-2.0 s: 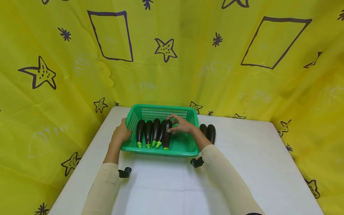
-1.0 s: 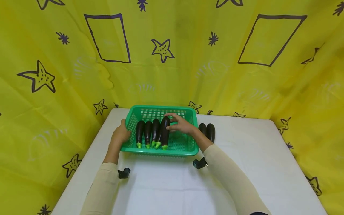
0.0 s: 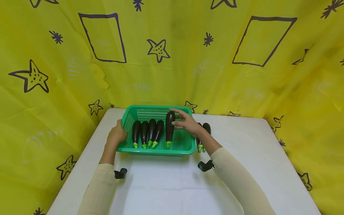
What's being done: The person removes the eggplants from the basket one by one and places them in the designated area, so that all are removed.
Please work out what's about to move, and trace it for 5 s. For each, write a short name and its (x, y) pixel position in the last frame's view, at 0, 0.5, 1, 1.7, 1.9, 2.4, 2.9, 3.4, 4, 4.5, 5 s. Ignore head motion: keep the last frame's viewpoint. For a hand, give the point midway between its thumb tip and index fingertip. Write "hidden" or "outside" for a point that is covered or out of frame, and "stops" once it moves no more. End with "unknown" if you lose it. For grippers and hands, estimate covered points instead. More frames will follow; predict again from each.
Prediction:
dark purple eggplant: (170, 128) (173, 127) (180, 126) (187, 128) (189, 129) (195, 130) (201, 133) (205, 134) (211, 137) stops
right hand: (173, 116) (178, 114) (186, 113) (193, 115) (195, 116) (202, 117) (208, 121) (214, 124) (221, 129) stops

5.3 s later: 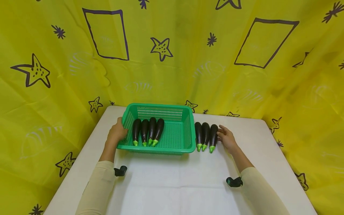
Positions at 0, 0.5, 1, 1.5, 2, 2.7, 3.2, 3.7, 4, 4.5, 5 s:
right hand: (221, 129) (220, 130) (220, 131) (220, 131) (221, 130) (218, 123) (208, 120) (194, 119) (186, 118) (178, 118) (171, 118)

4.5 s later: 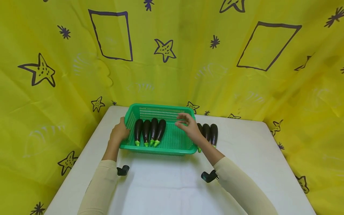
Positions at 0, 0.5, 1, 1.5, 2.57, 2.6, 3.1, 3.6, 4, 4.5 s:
right hand: (180, 119) (173, 118) (169, 117) (167, 120) (164, 124) stops

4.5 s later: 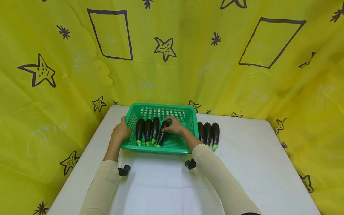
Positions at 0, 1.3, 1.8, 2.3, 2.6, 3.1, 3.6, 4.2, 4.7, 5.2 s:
dark purple eggplant: (163, 133) (165, 129) (168, 129) (174, 126) (179, 124) (186, 122) (195, 122) (201, 125) (206, 127) (211, 133)
right hand: (166, 125) (167, 119) (171, 118) (178, 115) (183, 113) (192, 111) (201, 112) (207, 115) (212, 117) (217, 121)

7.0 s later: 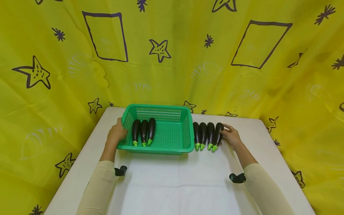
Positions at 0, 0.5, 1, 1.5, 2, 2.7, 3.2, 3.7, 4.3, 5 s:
right hand: (224, 128) (224, 128) (225, 129) (225, 127) (222, 123) (213, 120) (199, 118) (190, 118) (180, 116) (167, 118)

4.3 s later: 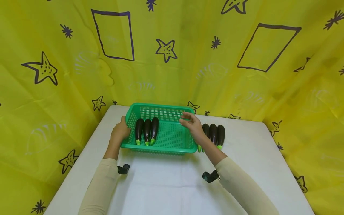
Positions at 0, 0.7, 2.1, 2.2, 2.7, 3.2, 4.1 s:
right hand: (184, 117) (171, 118) (162, 118) (161, 119) (159, 122) stops

